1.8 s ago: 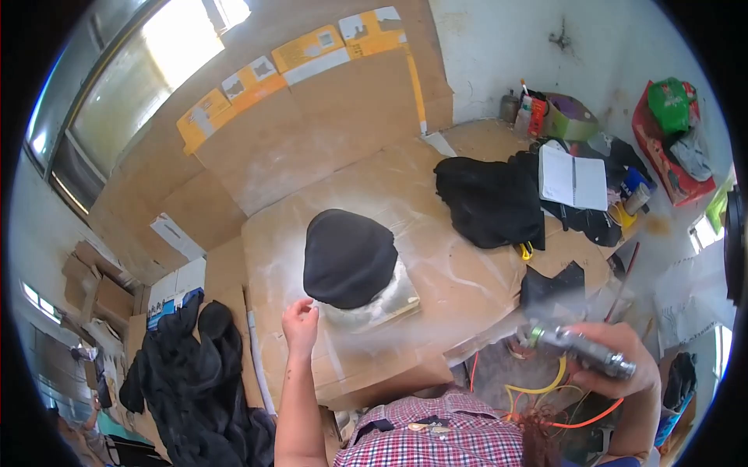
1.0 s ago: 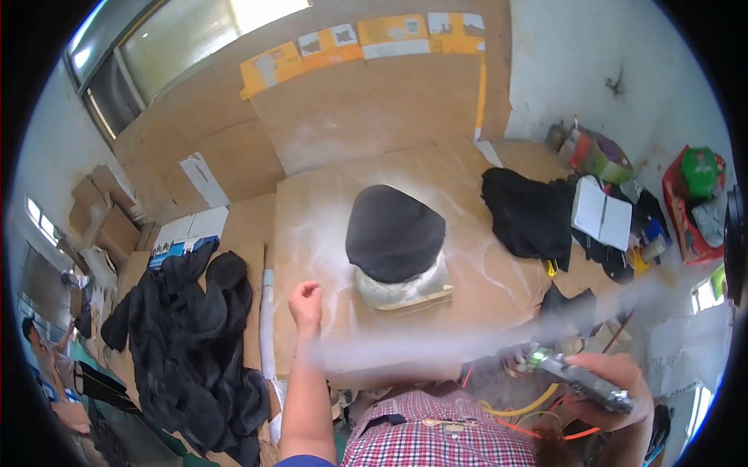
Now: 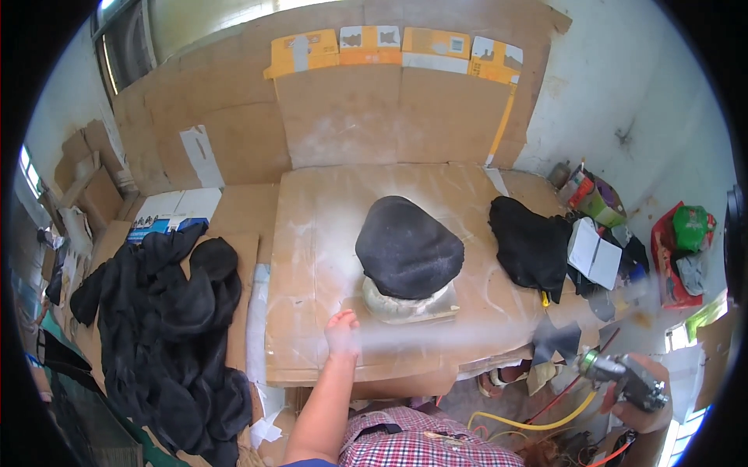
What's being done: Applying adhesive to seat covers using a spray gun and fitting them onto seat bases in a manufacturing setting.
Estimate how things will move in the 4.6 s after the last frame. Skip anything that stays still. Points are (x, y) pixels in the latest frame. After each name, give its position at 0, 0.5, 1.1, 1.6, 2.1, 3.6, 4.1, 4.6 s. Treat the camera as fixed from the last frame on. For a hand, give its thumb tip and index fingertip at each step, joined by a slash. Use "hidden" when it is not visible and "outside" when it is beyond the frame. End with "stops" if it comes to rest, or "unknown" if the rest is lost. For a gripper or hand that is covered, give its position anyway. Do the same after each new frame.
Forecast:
metal spray gun: (625, 377) (622, 328) (577, 276) (440, 332) (363, 382) (606, 381) (634, 293) (613, 285)
black seat cover: (408, 248) (409, 249) (406, 258) (199, 358) (137, 399) hidden hidden hidden
black seat cover: hidden hidden (397, 237) (397, 237) (397, 237) (397, 237) (417, 245) (411, 248)
left hand: (353, 314)/(348, 309) (397, 286)/(392, 289) (369, 288)/(368, 289) (165, 355)/(170, 348) (147, 439)/(147, 433) (302, 298)/(300, 290) (434, 303)/(435, 280) (439, 323)/(441, 312)
right hand: (608, 411)/(620, 361) (611, 360)/(613, 307) (570, 299)/(563, 263) (443, 353)/(428, 336) (379, 401)/(355, 383) (596, 403)/(607, 368) (634, 319)/(626, 281) (602, 314)/(598, 268)

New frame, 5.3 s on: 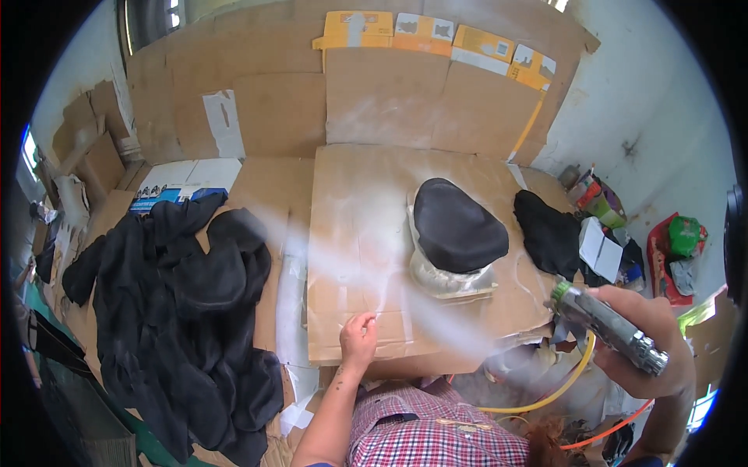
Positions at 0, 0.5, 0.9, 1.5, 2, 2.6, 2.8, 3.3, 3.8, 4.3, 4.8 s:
metal spray gun: (608, 327) (645, 332) (655, 330) (655, 286) (656, 307) (648, 318) (650, 298) (643, 269) (560, 272) (472, 268) (527, 292)
black seat cover: (458, 226) (458, 226) (458, 226) (458, 226) (458, 226) (458, 228) (462, 228) (459, 234) (324, 270) (134, 325) hidden
left hand: (372, 322)/(373, 317) (347, 332)/(349, 327) (346, 329)/(347, 325) (371, 319)/(371, 315) (359, 304)/(357, 300) (429, 263)/(425, 267) (437, 268)/(435, 271) (438, 267)/(435, 267) (259, 248)/(269, 241) (127, 351)/(128, 342) (182, 349)/(175, 350)
right hand: (603, 359)/(596, 297) (632, 361)/(640, 313) (647, 356)/(650, 314) (654, 308)/(649, 274) (654, 324)/(652, 299) (645, 336)/(645, 308) (647, 322)/(649, 288) (642, 294)/(636, 260) (561, 292)/(549, 263) (470, 292)/(449, 259) (526, 318)/(519, 275)

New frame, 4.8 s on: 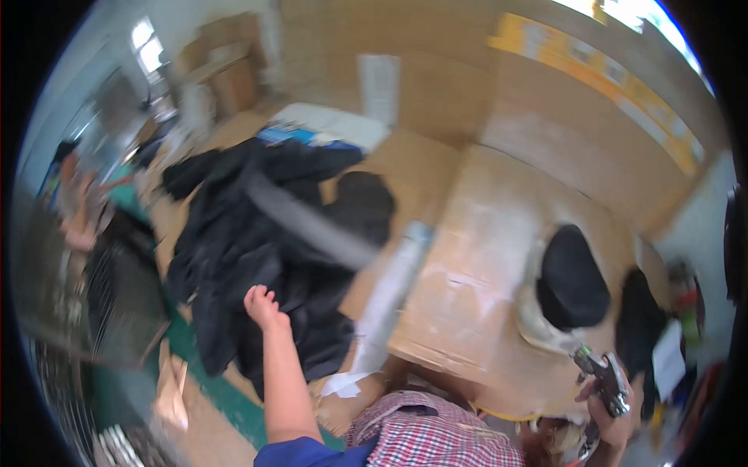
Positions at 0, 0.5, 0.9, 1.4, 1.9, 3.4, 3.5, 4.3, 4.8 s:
metal spray gun: (603, 377) outside (633, 464) (660, 433) (679, 395) outside outside outside outside
black seat cover: (573, 280) (573, 280) (565, 280) (570, 282) (594, 288) (576, 286) stops
left hand: (263, 286)/(256, 284) (493, 259)/(493, 252) (524, 297)/(531, 288) (524, 291)/(530, 281) (568, 336)/(580, 320) (420, 306)/(423, 300) (422, 306)/(425, 301) (479, 287)/(481, 284) (551, 287)/(553, 283)
right hand: (590, 401)/(605, 357) outside/(601, 453) outside/(642, 450) (648, 445)/(666, 419) (669, 409)/(683, 379) outside/(586, 461) outside/(584, 462) outside outside

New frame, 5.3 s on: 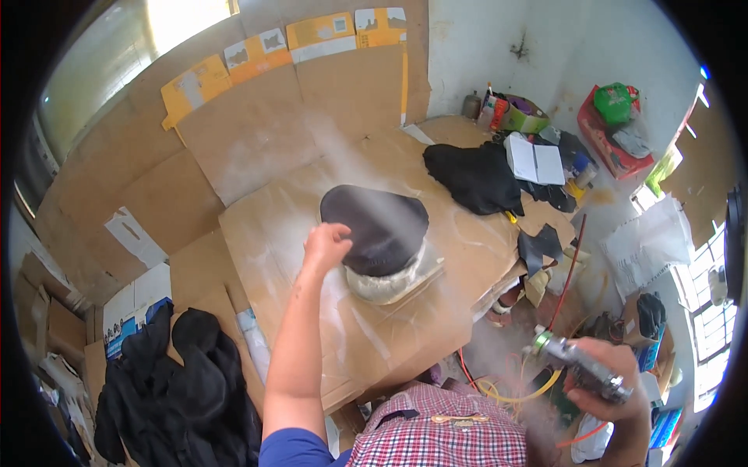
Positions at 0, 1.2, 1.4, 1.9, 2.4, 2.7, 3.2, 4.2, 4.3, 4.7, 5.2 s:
metal spray gun: (582, 364) (558, 255) (563, 283) (607, 283) (584, 191) (565, 177) (491, 239) (523, 277) (548, 275) (597, 327) (612, 303)
black seat cover: (375, 230) (376, 229) (376, 229) (376, 229) (371, 229) (364, 237) (297, 347) hidden hidden hidden hidden
black seat cover: hidden hidden hidden hidden hidden hidden (375, 240) (375, 240) (375, 240) (389, 231) (387, 229)
left hand: (352, 247)/(352, 235) (365, 315)/(365, 314) (354, 320)/(352, 319) (366, 292)/(363, 291) (371, 270)/(372, 275) (368, 276)/(365, 279) (238, 381)/(240, 366) outside (232, 434)/(220, 439) (355, 265)/(355, 254) (347, 263)/(347, 256)
right hand: (573, 392)/(577, 342) (555, 298)/(541, 228) (562, 323)/(547, 258) (608, 317)/(602, 257) (592, 225)/(570, 186) (574, 201)/(550, 167) (505, 260)/(473, 229) (529, 302)/(507, 265) (554, 298)/(537, 261) (597, 350)/(592, 310) (609, 330)/(605, 291)

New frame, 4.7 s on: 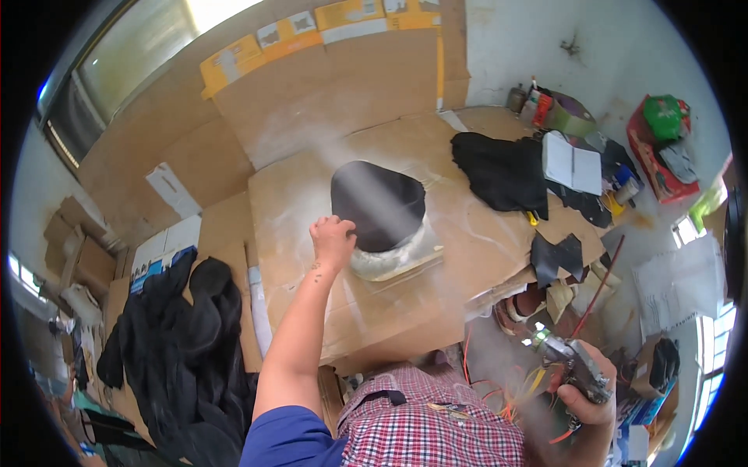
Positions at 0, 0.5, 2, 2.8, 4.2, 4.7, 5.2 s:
metal spray gun: (573, 363) (599, 339) (586, 178) (363, 355) (569, 258) (586, 184) (617, 188)
left hand: (352, 236)/(353, 225) (346, 233)/(347, 226) (437, 247)/(439, 228) (307, 323)/(306, 317) (312, 316)/(312, 312) (343, 295)/(341, 292) (362, 265)/(358, 263)
right hand: (563, 392)/(574, 340) (585, 371)/(596, 322) (590, 204)/(572, 165) (390, 397)/(330, 312) (576, 291)/(554, 233) (591, 215)/(569, 171) (623, 218)/(598, 179)

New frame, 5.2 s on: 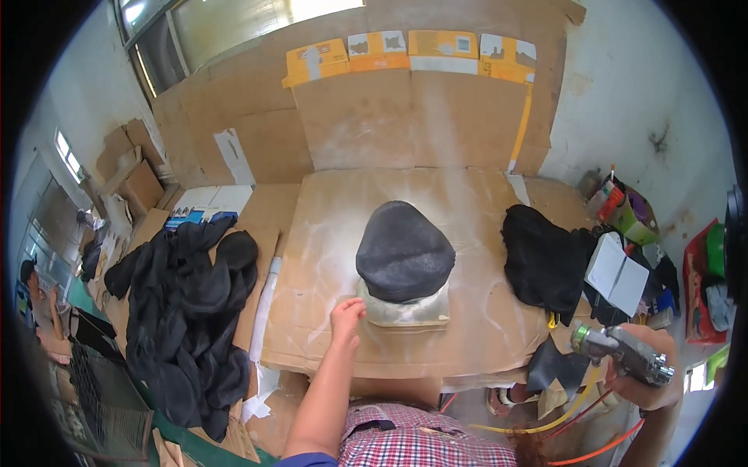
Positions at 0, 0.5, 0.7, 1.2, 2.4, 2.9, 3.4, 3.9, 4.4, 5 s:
metal spray gun: (624, 353) (606, 334) (611, 319) (523, 333) (497, 431) outside (566, 440) (608, 385) (626, 319) (554, 283)
black seat cover: (404, 252) (405, 253) (403, 252) (303, 297) hidden hidden hidden hidden hidden hidden
black seat cover: hidden hidden hidden (393, 256) (393, 256) (393, 256) (406, 259) (412, 254) (418, 250) (405, 250)
left hand: (365, 305)/(363, 301) (382, 290)/(379, 293) (382, 293)/(380, 294) (251, 288)/(260, 283) (237, 305)/(236, 299) (332, 277)/(332, 271) (370, 284)/(369, 269) (370, 291)/(373, 279) (431, 305)/(435, 276) (415, 313)/(410, 283)
right hand: (612, 387)/(610, 333) (599, 364)/(596, 312) (603, 356)/(600, 305) (521, 356)/(517, 313) (472, 452)/(505, 411) outside (548, 461)/(575, 418) (599, 400)/(608, 362) (620, 342)/(619, 300) (535, 317)/(539, 267)

